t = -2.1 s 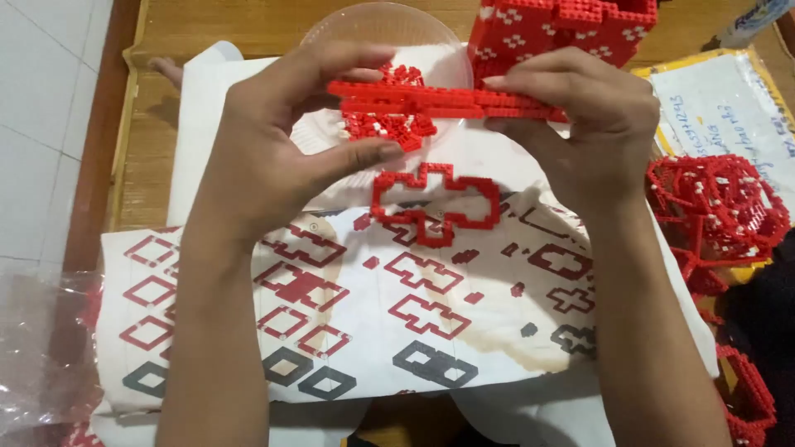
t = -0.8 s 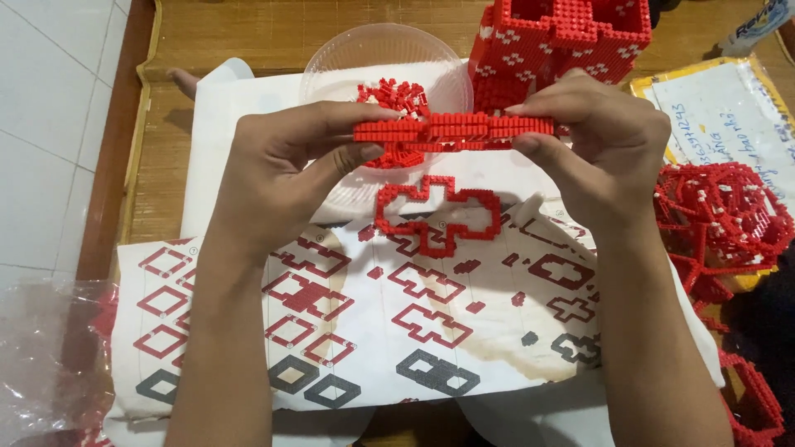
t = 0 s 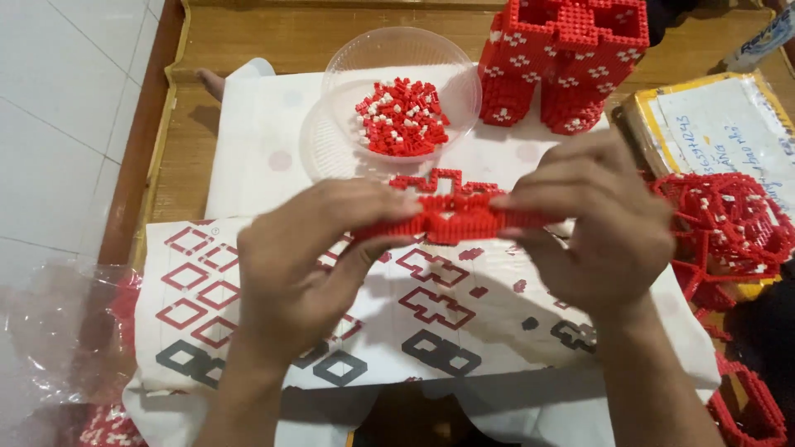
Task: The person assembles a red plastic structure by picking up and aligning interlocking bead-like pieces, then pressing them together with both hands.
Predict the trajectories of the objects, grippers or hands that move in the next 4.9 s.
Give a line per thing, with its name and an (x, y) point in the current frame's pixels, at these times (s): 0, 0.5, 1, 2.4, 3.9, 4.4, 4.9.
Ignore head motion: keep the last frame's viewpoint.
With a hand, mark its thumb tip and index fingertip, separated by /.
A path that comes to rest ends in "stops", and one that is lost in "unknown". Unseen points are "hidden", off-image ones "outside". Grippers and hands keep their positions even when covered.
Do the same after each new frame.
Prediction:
thick red brick frame: (453, 221) (454, 286) (450, 287) (468, 300) (479, 197) (484, 220) (457, 223)
left hand: (407, 240)/(410, 207) (425, 297)/(439, 279) (445, 303)/(442, 282) (463, 345)/(460, 305) (482, 232)/(464, 169) (486, 241)/(483, 210) (436, 232)/(449, 214)
right hand: (506, 219)/(505, 211) (469, 295)/(474, 274) (459, 305)/(464, 275) (498, 302)/(500, 279) (494, 197)/(501, 181) (491, 235)/(498, 203) (459, 246)/(467, 210)

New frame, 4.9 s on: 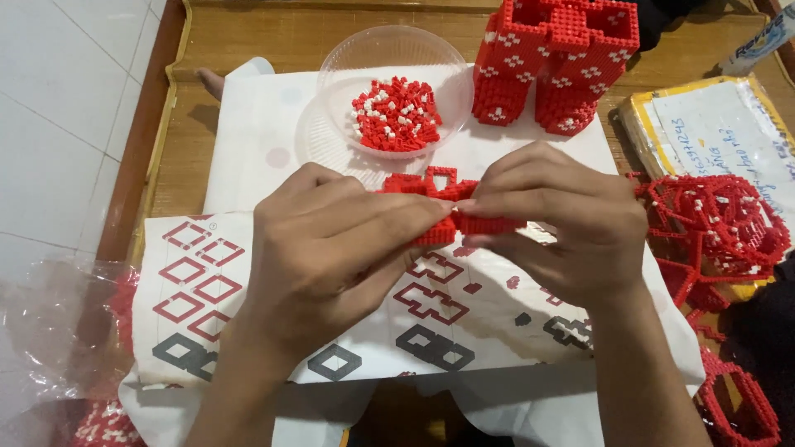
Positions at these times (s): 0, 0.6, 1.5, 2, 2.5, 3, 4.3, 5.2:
thick red brick frame: (453, 219) (456, 225) (447, 240) (440, 249) (441, 239) (469, 243) (387, 242) (341, 251)
thin red cross-shaped brick frame: (440, 187) (440, 187) (440, 187) (440, 187) (440, 187) (440, 187) (439, 204) (588, 186)
left hand: (432, 227)/(445, 209) (425, 248)/(425, 224) (447, 272)/(441, 248) (446, 270)/(440, 249) (442, 267)/(444, 252) (454, 272)/(455, 242) (352, 297)/(354, 260) (337, 296)/(331, 260)
right hand: (456, 242)/(464, 206) (471, 250)/(482, 191) (466, 249)/(470, 224) (463, 263)/(462, 233) (464, 299)/(470, 231) (498, 266)/(504, 235) (469, 242)/(474, 187) (582, 246)/(629, 144)

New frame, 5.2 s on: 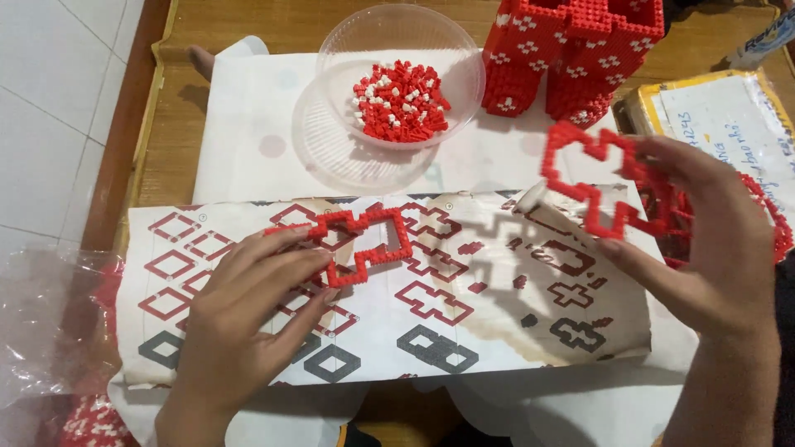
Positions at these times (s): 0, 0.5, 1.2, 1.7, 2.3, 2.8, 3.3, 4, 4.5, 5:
thick red brick frame: (340, 246) (343, 248) (311, 261) stops
thin red cross-shaped brick frame: (609, 181) (640, 208) (428, 160) (434, 159) (452, 126) (449, 129) (439, 135) (433, 127) stops
left hand: (336, 294)/(331, 256) (334, 289)/(336, 264) (363, 159)/(364, 130) (359, 159)/(367, 155) (366, 171)/(370, 146) (381, 151)/(354, 91) (370, 140)/(358, 83) (360, 136)/(349, 84) stops
right hand: (597, 245)/(654, 137) (625, 256)/(695, 159) (510, 152)/(518, 99) (516, 141)/(515, 115) (525, 137)/(541, 108) (528, 139)/(538, 103) (526, 147)/(520, 126) (511, 163)/(528, 100) (512, 157)/(528, 101) (514, 157)/(531, 103)

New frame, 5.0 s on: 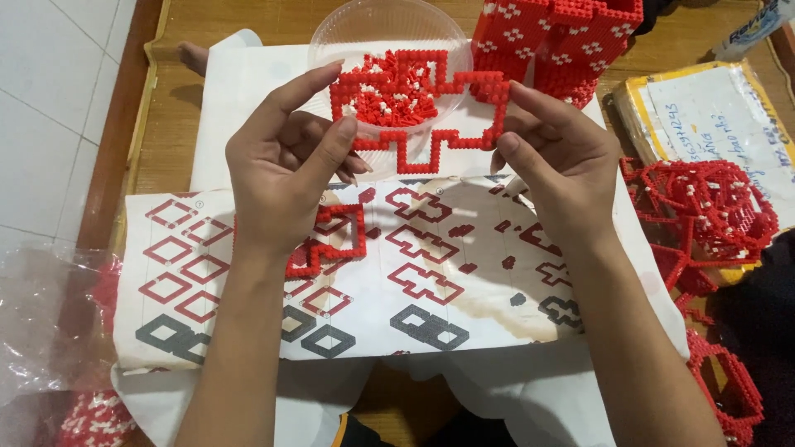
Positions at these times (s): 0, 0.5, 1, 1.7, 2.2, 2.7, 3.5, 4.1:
thick red brick frame: (307, 241) (307, 241) (307, 241) (336, 238) (383, 229) (383, 229) (386, 226) (378, 220)
thin red cross-shaped brick frame: (420, 109) (425, 116) (430, 135) (435, 136) (430, 136) (381, 217) (386, 203) (510, 165)
left hand: (350, 124)/(336, 69) (358, 129)/(343, 74) (286, 161)/(247, 89) (331, 271)/(308, 219) (329, 192)/(296, 137) (316, 222)/(321, 190) (368, 229)/(334, 151) (345, 250)/(330, 178)
right hand: (500, 141)/(514, 88) (501, 141)/(510, 97) (514, 144)/(516, 99) (513, 139)/(519, 94) (518, 148)/(522, 103) (447, 230)/(446, 196) (454, 198)/(455, 156) (598, 179)/(605, 130)

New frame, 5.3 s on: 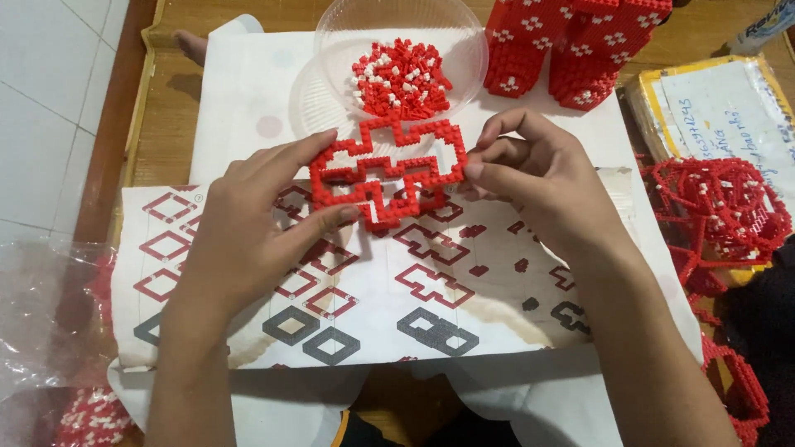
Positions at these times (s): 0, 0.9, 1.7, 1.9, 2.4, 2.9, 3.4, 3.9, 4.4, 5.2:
thick red brick frame: (381, 194) (377, 193) (379, 192) (378, 192) (377, 192) (380, 192) (381, 238) (382, 230) (385, 212) (388, 219)
thin red cross-shaped brick frame: (388, 170) (378, 182) (380, 177) (379, 176) (377, 177) (378, 179) (378, 221) (380, 208) (384, 191) (387, 192)
left hand: (356, 215)/(331, 133) (345, 214)/(333, 148) (350, 206)/(336, 143) (347, 204)/(335, 141) (347, 205)/(334, 141) (349, 214)/(331, 147) (351, 266)/(323, 191) (354, 249)/(326, 183) (356, 228)/(330, 165) (358, 229)/(332, 166)
right hand: (468, 168)/(480, 148) (451, 191)/(459, 176) (453, 176)/(463, 160) (451, 175)/(462, 160) (448, 176)/(459, 161) (446, 177)/(459, 163) (452, 226)/(462, 211) (453, 205)/(464, 192) (454, 189)/(464, 181) (441, 210)/(434, 187)

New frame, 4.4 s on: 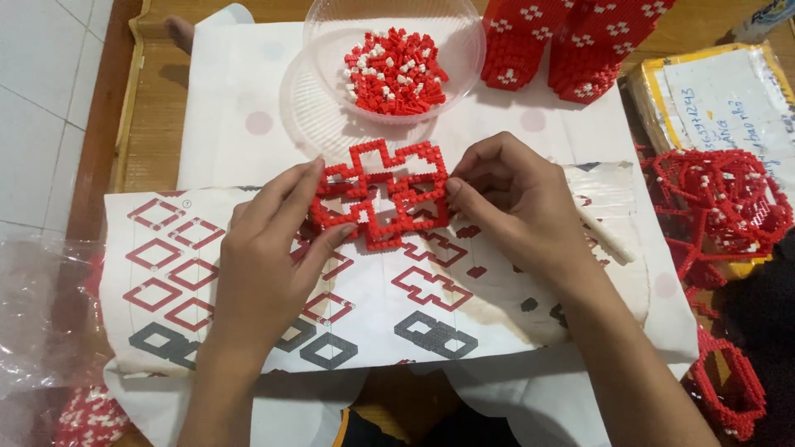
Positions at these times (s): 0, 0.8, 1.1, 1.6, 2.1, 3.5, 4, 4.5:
thin red cross-shaped brick frame: (378, 190) (380, 191) (379, 196) (385, 189) (385, 205) (387, 209) (386, 207) (389, 194)
left hand: (349, 228)/(321, 163) (351, 230)/(322, 165) (351, 229)/(312, 155) (342, 226)/(323, 164) (343, 235)/(327, 173) (342, 226)/(329, 183) (342, 227)/(327, 181) (355, 244)/(333, 174)
right hand: (449, 187)/(460, 178) (436, 209)/(428, 186) (439, 199)/(428, 183) (445, 196)/(441, 182) (444, 215)/(434, 211) (453, 197)/(447, 207) (459, 189)/(455, 181) (457, 196)/(457, 155)

